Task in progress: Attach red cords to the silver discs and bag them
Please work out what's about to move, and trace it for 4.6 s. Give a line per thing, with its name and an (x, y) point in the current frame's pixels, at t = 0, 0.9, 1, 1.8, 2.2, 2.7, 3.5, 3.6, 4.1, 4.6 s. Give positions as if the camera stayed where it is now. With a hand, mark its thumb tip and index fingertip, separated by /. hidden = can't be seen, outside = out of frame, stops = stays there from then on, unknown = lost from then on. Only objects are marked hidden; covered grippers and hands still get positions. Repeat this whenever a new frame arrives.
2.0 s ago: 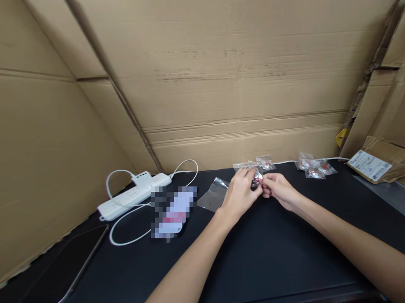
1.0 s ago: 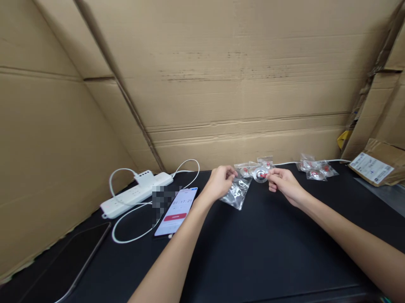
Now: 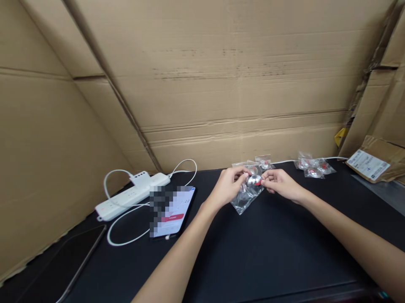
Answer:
clear zip bag: (246, 194) (255, 180) (256, 181) (257, 172) (259, 172) (259, 182) (264, 184) (263, 184) (261, 185) (263, 190)
pair of silver discs with red cords: (254, 181) (260, 176) (260, 177) (252, 176) (256, 177) (258, 182) (264, 187) (264, 187) (261, 188) (262, 191)
left hand: (250, 175)/(254, 175) (259, 177)/(261, 170) (261, 179)/(262, 171) (253, 173)/(253, 169) (256, 176)/(256, 172) (258, 174)/(257, 175) (252, 170)/(251, 170) (251, 169)/(251, 172) (258, 175)/(254, 171) (261, 181)/(261, 183)
right hand: (259, 182)/(262, 184) (265, 177)/(267, 178) (265, 178)/(266, 179) (268, 164)/(269, 164) (265, 171)/(267, 173) (266, 171)/(266, 174) (271, 167)/(266, 166) (270, 166)/(265, 167) (265, 173)/(264, 169) (261, 180)/(262, 181)

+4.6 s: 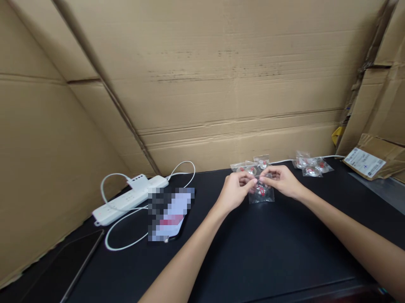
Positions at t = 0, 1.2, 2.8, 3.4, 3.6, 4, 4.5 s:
clear zip bag: (261, 190) (258, 198) (322, 160) (323, 164) (325, 165) (329, 166) (329, 166)
pair of silver discs with red cords: (261, 191) (258, 201) (323, 165) (325, 165) (326, 165) stops
clear zip bag: (261, 161) (261, 161) (261, 161) (261, 161) (261, 161) (260, 161) (262, 169)
left hand: (260, 181)/(259, 183) (252, 187)/(251, 191) (246, 180)/(247, 182) (248, 179)/(246, 182) (248, 180)/(247, 183) (247, 179)/(247, 183) (253, 178)/(250, 175)
right hand: (259, 180)/(261, 181) (263, 185)/(264, 186) (324, 162)/(329, 167) (322, 163)/(326, 166) (309, 159)/(313, 158) (262, 167)/(268, 164) (266, 172)/(265, 168)

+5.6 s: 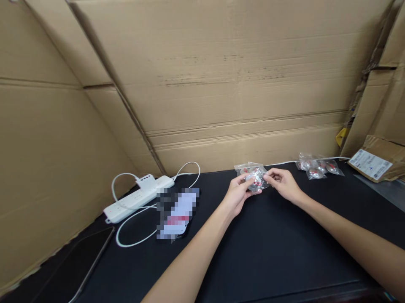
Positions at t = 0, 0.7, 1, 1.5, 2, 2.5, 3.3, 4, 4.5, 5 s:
clear zip bag: (257, 179) (265, 174) (258, 174) (257, 175) (254, 185) (244, 191) (238, 191) (230, 192) stops
silver disc: (256, 180) (251, 178) (247, 178) (255, 173) (258, 179) (271, 176) (253, 184) (261, 191) stops
red cord: hidden hidden hidden hidden hidden hidden (251, 183) (259, 192) stops
left hand: (257, 177)/(258, 175) (254, 172)/(254, 173) (249, 169)/(248, 175) (254, 172)/(253, 171) (252, 176)/(251, 178) (234, 183)/(232, 184) (252, 181)/(251, 180) (259, 191)/(262, 195) (261, 190)/(261, 193) (260, 194)/(265, 199)
right hand: (264, 176)/(264, 179) (277, 162)/(274, 165) (269, 171)/(265, 170) (262, 178)/(258, 177) (264, 177)/(263, 179) (272, 170)/(273, 175) (271, 178)/(269, 178) (274, 183)/(274, 187) (268, 185)/(274, 192) (274, 187)/(273, 195)

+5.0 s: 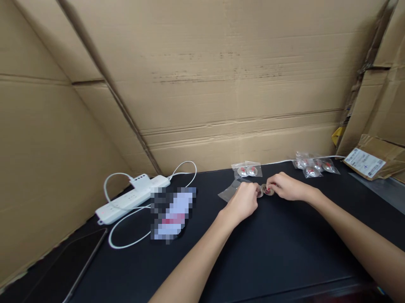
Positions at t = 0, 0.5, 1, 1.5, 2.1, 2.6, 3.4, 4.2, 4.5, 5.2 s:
silver disc: (259, 191) (258, 192) (258, 192) (258, 192) (258, 192) (258, 192) (254, 184) (256, 183) (257, 184) (262, 181)
red cord: (258, 192) (256, 186) (254, 180) (257, 176) (261, 175) (262, 177) (262, 180) (260, 182) (261, 181) (266, 181)
red cord: (269, 188) (276, 181) (279, 176) hidden hidden hidden hidden hidden hidden hidden
left hand: (257, 194)/(262, 198) (253, 186)/(259, 187) (253, 182)/(257, 184) (261, 179)/(259, 179) (255, 174)/(256, 176) (257, 190)/(251, 185) (253, 182)/(253, 185) (258, 178)/(254, 180) (260, 178)/(255, 180) (265, 180)/(265, 180)
right hand: (271, 186)/(270, 194) (271, 185)/(270, 189) (273, 177)/(272, 180) (266, 176)/(264, 176) (266, 172)/(264, 171) (266, 170)/(264, 171) (262, 184)/(260, 181) (262, 182)/(260, 181) (262, 183)/(261, 180) (268, 180)/(264, 184)

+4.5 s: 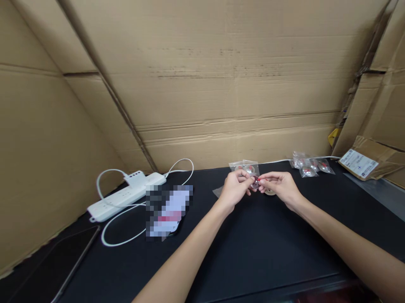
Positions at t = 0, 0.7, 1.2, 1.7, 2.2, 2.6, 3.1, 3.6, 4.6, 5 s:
silver disc: (270, 191) (270, 191) (270, 191) (270, 191) (270, 191) (270, 191) (270, 191) (270, 191) (267, 191) (263, 184)
red cord: hidden hidden hidden hidden hidden hidden hidden (273, 181) (263, 185) (267, 173)
left hand: (257, 177)/(252, 179) (263, 179)/(262, 179) (260, 183)/(259, 180) (257, 184)/(254, 180) (256, 186)/(252, 183) (251, 184)/(248, 182) (254, 177)/(255, 182) (251, 187)/(250, 189) (259, 189)/(258, 188) (260, 185)/(260, 183)
right hand: (259, 181)/(258, 179) (265, 180)/(261, 183) (263, 182)/(260, 186) (259, 183)/(255, 183) (255, 191)/(256, 175) (255, 191)/(256, 178) (256, 192)/(255, 178) (280, 172)/(277, 172) (267, 184)/(265, 187) (268, 171)/(268, 175)

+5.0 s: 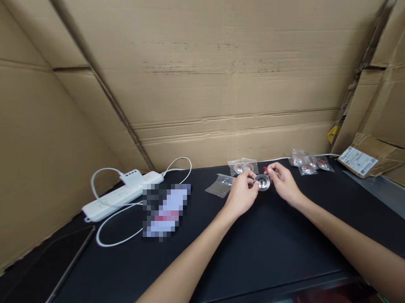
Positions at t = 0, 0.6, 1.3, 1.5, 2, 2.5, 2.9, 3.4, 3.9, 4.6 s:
silver disc: (252, 187) (252, 187) (252, 187) (252, 187) (252, 187) (252, 187) (252, 187) (252, 187) (252, 186) (253, 177)
silver disc: (262, 182) (257, 179) (259, 180) (259, 181) (258, 181) (257, 176) (259, 178) (263, 176) (263, 176) (258, 174)
red cord: (266, 171) (261, 178) (266, 179) (264, 180) (265, 180) (258, 178) (256, 178) (266, 175) (264, 176) (261, 168)
left hand: (259, 183)/(259, 181) (259, 179)/(261, 179) (258, 181)/(266, 180) (259, 181)/(266, 182) (256, 182)/(260, 183) (255, 179)/(256, 181) (254, 180)/(255, 181) (247, 178)/(251, 175) (251, 186)/(252, 182) (255, 179)/(259, 175)
right hand: (267, 169)/(268, 173) (262, 178)/(258, 177) (265, 179)/(261, 181) (264, 180)/(260, 183) (263, 181)/(259, 184) (256, 185)/(256, 170) (257, 185)/(259, 179) (262, 177)/(261, 176) (261, 175)/(261, 177) (261, 180)/(253, 170)

